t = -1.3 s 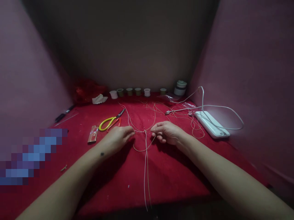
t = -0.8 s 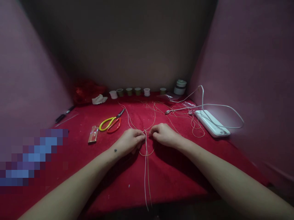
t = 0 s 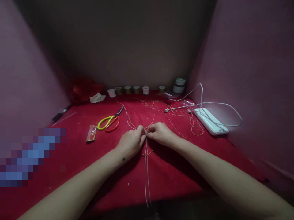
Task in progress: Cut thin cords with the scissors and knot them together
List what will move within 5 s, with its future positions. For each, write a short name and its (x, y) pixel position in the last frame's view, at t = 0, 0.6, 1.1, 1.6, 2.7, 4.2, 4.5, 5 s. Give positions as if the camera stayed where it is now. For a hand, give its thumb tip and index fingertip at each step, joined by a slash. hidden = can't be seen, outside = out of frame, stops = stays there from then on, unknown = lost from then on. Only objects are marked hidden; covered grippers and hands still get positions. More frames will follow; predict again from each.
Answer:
thin tan cord: (148, 154) (148, 155) (153, 138) (155, 130) (170, 121) (154, 127) (152, 131) (153, 133)
left hand: (144, 136)/(144, 133) (145, 134)/(144, 131) (148, 147)/(148, 147) (149, 144)/(151, 151) (143, 140)/(140, 144) (149, 138)/(147, 140) (147, 138)/(150, 137) (154, 139)/(157, 133)
right hand: (149, 134)/(147, 137) (149, 135)/(149, 137) (155, 124)/(155, 125) (158, 120)/(160, 120) (193, 96)/(193, 94) (149, 130)/(148, 131) (151, 131)/(151, 134) (149, 128)/(150, 130)

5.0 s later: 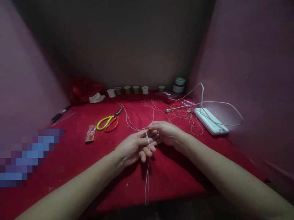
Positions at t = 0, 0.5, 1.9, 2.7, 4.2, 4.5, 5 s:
thin tan cord: (152, 133) (138, 140) (144, 145) (156, 125) (150, 129) stops
left hand: (153, 139)/(156, 133) (131, 141)/(128, 147) (144, 130)/(146, 127) (146, 140)/(148, 146) (146, 136)/(148, 142) stops
right hand: (148, 128)/(149, 130) (151, 128)/(153, 129) (144, 132)/(146, 131) (161, 121)/(161, 123) (147, 131)/(146, 132) stops

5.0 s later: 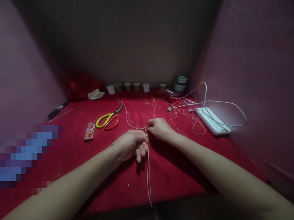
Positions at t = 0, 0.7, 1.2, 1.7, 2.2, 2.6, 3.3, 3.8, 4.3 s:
thin tan cord: (151, 128) (152, 131) (153, 135) (138, 130) (148, 143) (147, 145) (153, 135) (159, 122) (168, 116)
left hand: (148, 136)/(148, 141) (150, 138)/(152, 136) (154, 142)/(160, 145) (126, 130)/(125, 137) (141, 130)/(137, 138) (143, 133)/(140, 137) (151, 145)/(148, 151) (151, 144)/(153, 151) (152, 146)/(154, 153)
right hand: (150, 129)/(147, 130) (152, 126)/(155, 129) (150, 127)/(152, 129) (153, 124)/(155, 124) (158, 127)/(150, 129) (148, 133)/(144, 132) (152, 125)/(152, 127) (170, 108)/(171, 108) (201, 89)/(195, 90)

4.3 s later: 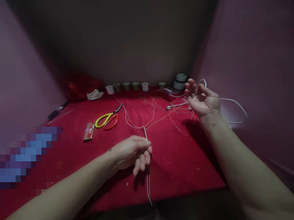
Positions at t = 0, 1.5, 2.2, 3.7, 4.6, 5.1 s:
thin tan cord: (167, 114) (149, 125) (147, 128) (149, 129) (151, 133) (121, 123)
left hand: (151, 144)/(152, 152) (146, 138)/(149, 139) (147, 133)/(146, 135) (145, 134)/(146, 135) (152, 136)/(155, 136) (110, 123)/(112, 128)
right hand: (199, 86)/(193, 88) (151, 126)/(148, 127) (148, 130)/(144, 132) (151, 131)/(151, 133) (146, 129)/(147, 130) (151, 124)/(155, 126)

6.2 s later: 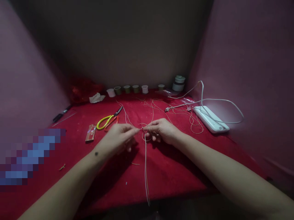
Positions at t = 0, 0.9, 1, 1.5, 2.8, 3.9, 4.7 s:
thin tan cord: (144, 139) (166, 115) (168, 114) (151, 125) (149, 128) (150, 129) (133, 130)
left hand: (140, 130)/(139, 136) (151, 144)/(151, 153) (151, 145)/(151, 153) (146, 135)/(148, 137) (148, 139)/(148, 141) (148, 138)/(151, 136) unknown
right hand: (144, 129)/(146, 132) (192, 92)/(193, 93) (201, 89)/(200, 90) (151, 127)/(149, 125) (149, 128)/(148, 129) (150, 127)/(153, 129) (152, 126)/(154, 125)

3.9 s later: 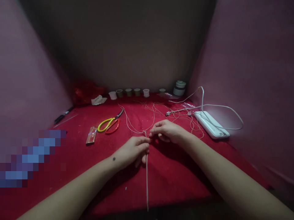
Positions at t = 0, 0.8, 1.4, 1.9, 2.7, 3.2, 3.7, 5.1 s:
thin tan cord: (151, 133) (134, 134) (150, 148) (149, 137) (157, 127) (167, 123) (149, 133) (148, 134)
right hand: (151, 131)/(154, 134) (153, 130)/(155, 129) (155, 135)/(149, 137) (148, 136)/(147, 137) (168, 114)/(169, 114) (190, 98)/(187, 100) (151, 135)/(148, 133) (149, 135)/(146, 136)

